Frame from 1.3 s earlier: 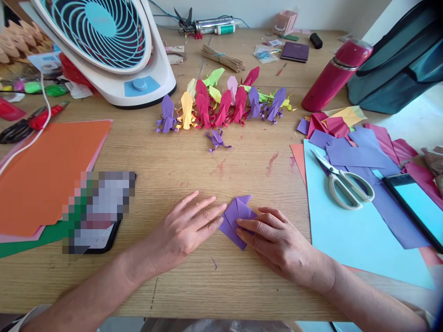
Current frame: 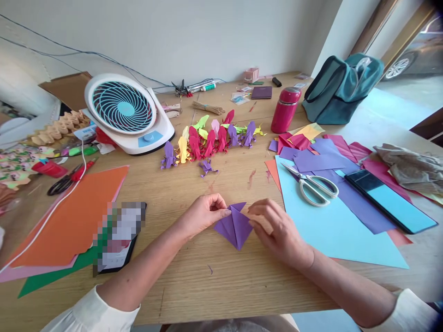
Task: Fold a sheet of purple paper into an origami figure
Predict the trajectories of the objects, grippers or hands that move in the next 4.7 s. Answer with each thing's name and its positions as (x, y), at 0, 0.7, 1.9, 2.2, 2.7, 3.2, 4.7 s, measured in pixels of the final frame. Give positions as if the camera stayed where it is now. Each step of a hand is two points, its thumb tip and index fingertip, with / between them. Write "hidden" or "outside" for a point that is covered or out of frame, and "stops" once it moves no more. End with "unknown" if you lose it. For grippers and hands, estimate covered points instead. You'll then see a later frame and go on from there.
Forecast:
folded purple origami paper: (234, 225) (227, 210) (230, 214) (229, 217) (228, 216) (226, 221) (225, 214)
left hand: (232, 212)/(223, 213) (226, 199)/(216, 208) (222, 203)/(218, 212) (222, 205)/(217, 213) (221, 204)/(216, 211) (223, 207)/(218, 214) (218, 200)/(212, 209)
right hand: (251, 222)/(247, 217) (220, 196)/(227, 204) (224, 196)/(232, 203) (224, 198)/(230, 205) (227, 195)/(233, 204) (224, 204)/(231, 211) (229, 190)/(238, 202)

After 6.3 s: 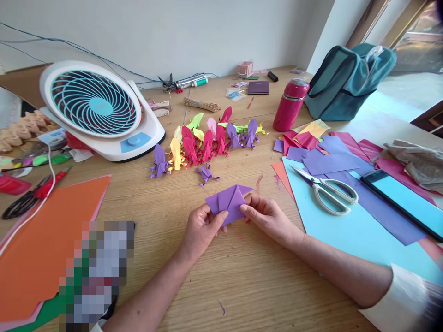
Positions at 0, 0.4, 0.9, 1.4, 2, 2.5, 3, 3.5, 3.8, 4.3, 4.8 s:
folded purple origami paper: (229, 204) (232, 204) (234, 213) (232, 219) (240, 213) (232, 229) (233, 239) (230, 244) stops
left hand: (228, 212)/(225, 215) (230, 217)/(227, 220) (221, 215)/(224, 215) (212, 220)/(221, 224) (213, 226)/(232, 224) (211, 220)/(221, 219) (221, 223)/(232, 226) (220, 222)/(232, 226) (220, 223)/(233, 225) (221, 222)/(233, 224) (225, 229)/(232, 232)
right hand: (239, 207)/(242, 214) (243, 202)/(248, 213) (245, 203)/(240, 199) (247, 200)/(239, 197) (243, 205)/(243, 193) (237, 223)/(234, 216) (237, 228)/(231, 222) (237, 231)/(232, 226) (238, 232)/(232, 226) (237, 231)/(232, 225) (245, 225)/(235, 220)

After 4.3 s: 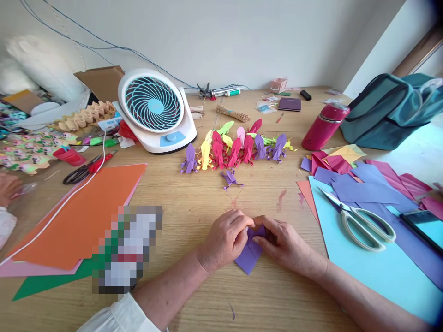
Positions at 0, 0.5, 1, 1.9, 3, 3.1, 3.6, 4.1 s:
left hand: (243, 226)/(254, 230) (245, 233)/(252, 238) (254, 248)/(256, 249) (254, 256)/(261, 251) (255, 247)/(258, 254) (255, 247)/(258, 253) (255, 242)/(256, 250) (251, 240)/(255, 248)
right hand: (256, 238)/(251, 231) (265, 234)/(256, 226) (272, 248)/(267, 255) (272, 260)/(271, 268) (271, 256)/(267, 263) (271, 254)/(269, 262) (273, 251)/(274, 261) (274, 249)/(275, 256)

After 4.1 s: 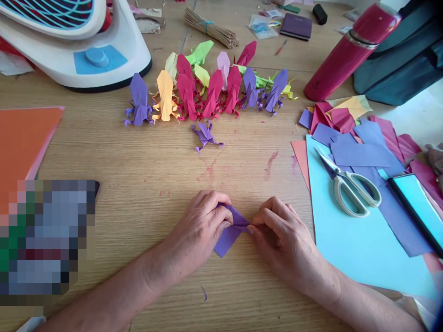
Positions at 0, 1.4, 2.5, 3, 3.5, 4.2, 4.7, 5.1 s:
left hand: (228, 218)/(233, 226) (232, 218)/(230, 226) (232, 217)/(230, 226) (233, 216)/(240, 211) stops
right hand: (256, 225)/(257, 234) (255, 221)/(257, 228) (254, 244)/(241, 233) (254, 245)/(241, 234) (255, 245)/(242, 232) (259, 240)/(251, 227) (257, 247)/(245, 230) (253, 247)/(245, 234)

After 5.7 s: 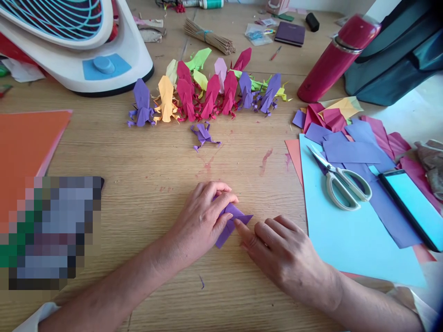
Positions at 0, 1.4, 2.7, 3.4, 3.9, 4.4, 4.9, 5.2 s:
folded purple origami paper: (229, 223) (228, 224) (254, 237) (248, 241) (252, 240) (252, 244) stops
left hand: (226, 211)/(238, 204) (233, 219)/(238, 212) (240, 222)/(250, 225) (244, 218)/(243, 222) (244, 223)/(259, 221) (250, 228)/(255, 229) (253, 236)/(249, 235) (257, 246)/(247, 244)
right hand: (248, 241)/(237, 226) (249, 222)/(248, 216) (261, 220)/(259, 205) (245, 241)/(246, 225) (247, 237)/(246, 231) (247, 242)/(244, 235) stops

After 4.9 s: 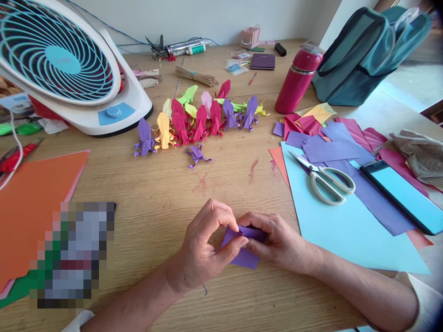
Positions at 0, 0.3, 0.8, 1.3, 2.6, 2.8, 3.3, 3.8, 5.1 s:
folded purple origami paper: (244, 246) (244, 247) (245, 246) (246, 242) (247, 231) (246, 231) (245, 234) (245, 239) (243, 241)
left hand: (242, 236)/(235, 235) (245, 245)/(234, 243) (234, 235)/(232, 235) (229, 228)/(229, 228) (234, 219)/(234, 223) (235, 220)/(232, 223) (235, 223)/(232, 213) (241, 228)/(236, 209) (240, 228)/(235, 212)
right hand: (239, 243)/(235, 237) (240, 244)/(235, 238) (240, 243)/(234, 236) (241, 240)/(233, 227) (243, 220)/(239, 212) (244, 220)/(241, 206) (239, 233)/(237, 204) (236, 233)/(234, 214) (234, 240)/(252, 247)

